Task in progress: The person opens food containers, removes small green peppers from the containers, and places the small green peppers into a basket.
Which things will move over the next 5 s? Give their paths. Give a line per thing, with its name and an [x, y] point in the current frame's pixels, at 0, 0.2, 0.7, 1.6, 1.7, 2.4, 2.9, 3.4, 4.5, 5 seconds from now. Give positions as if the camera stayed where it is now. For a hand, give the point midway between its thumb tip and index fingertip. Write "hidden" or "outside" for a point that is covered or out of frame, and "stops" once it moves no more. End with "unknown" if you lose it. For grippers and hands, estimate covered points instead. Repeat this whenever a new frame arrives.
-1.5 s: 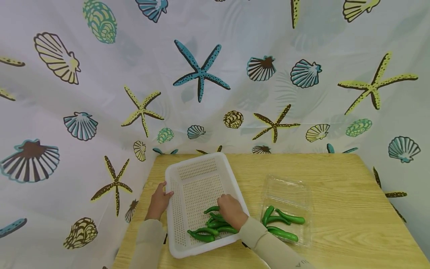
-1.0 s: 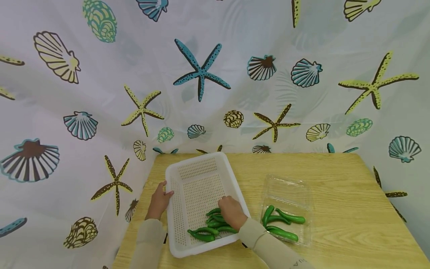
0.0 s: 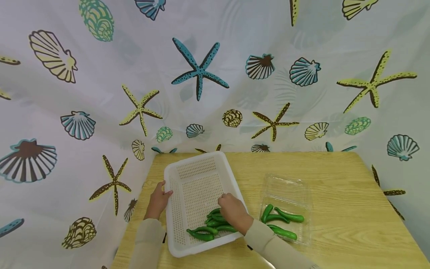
small green pepper: [289, 217] [289, 217] [289, 217] [289, 217] [289, 217] [289, 217] [283, 215] [282, 214] [276, 207] [268, 198]
right hand: [222, 203] [223, 203] [228, 199] [252, 196] [256, 197] [275, 207] [286, 213] [287, 212] [281, 206] [272, 197]

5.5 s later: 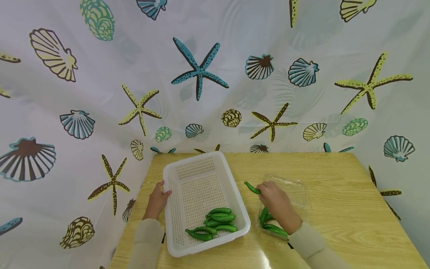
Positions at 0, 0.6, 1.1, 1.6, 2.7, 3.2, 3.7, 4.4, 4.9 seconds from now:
small green pepper: [254, 190] [236, 186] [223, 191] [214, 195] [212, 209] [215, 212] [215, 213] [221, 213] [221, 213]
right hand: [257, 191] [242, 188] [229, 191] [221, 193] [219, 205] [222, 208] [223, 209] [224, 208] [232, 202]

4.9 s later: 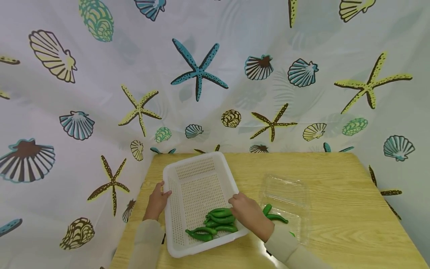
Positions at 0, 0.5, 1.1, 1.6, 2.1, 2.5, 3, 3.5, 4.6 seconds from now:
small green pepper: [275, 217] [275, 217] [275, 217] [275, 217] [273, 217] [277, 214] [277, 208] [270, 199] [223, 195]
right hand: [232, 203] [247, 198] [268, 204] [276, 212] [275, 215] [280, 212] [281, 206] [274, 199] [231, 193]

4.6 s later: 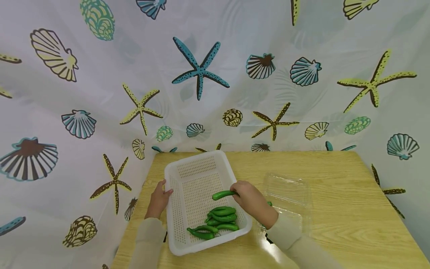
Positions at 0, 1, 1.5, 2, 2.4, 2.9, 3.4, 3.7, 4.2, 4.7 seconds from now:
small green pepper: [224, 194] [211, 216] [213, 220] [214, 224] stops
right hand: [232, 192] [220, 211] [222, 213] [223, 217] [222, 213] [229, 207] [242, 201] [255, 201] [268, 211] [277, 222]

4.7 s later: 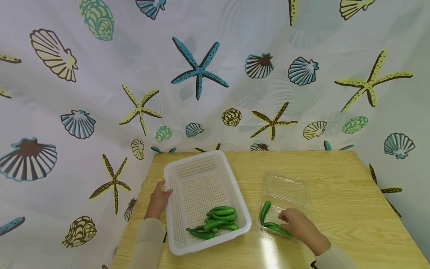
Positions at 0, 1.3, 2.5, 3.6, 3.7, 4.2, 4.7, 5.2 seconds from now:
small green pepper: [280, 230] [280, 220] [244, 201] [215, 214] [215, 214] [214, 217] [215, 215] [220, 216]
right hand: [277, 219] [281, 219] [247, 200] [220, 211] [219, 212] [219, 215] [220, 213] [224, 211]

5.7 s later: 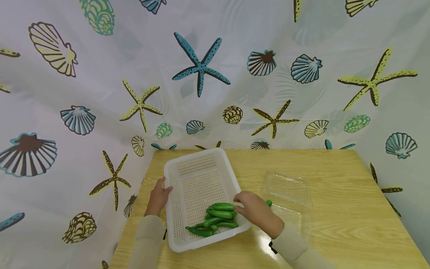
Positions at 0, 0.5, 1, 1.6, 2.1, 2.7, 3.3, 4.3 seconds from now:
small green pepper: [278, 225] [278, 225] [278, 225] [274, 224] [274, 224] [276, 212] [271, 199] [240, 190]
right hand: [235, 202] [255, 199] [274, 214] [274, 224] [275, 222] [280, 213] [274, 200] [243, 191]

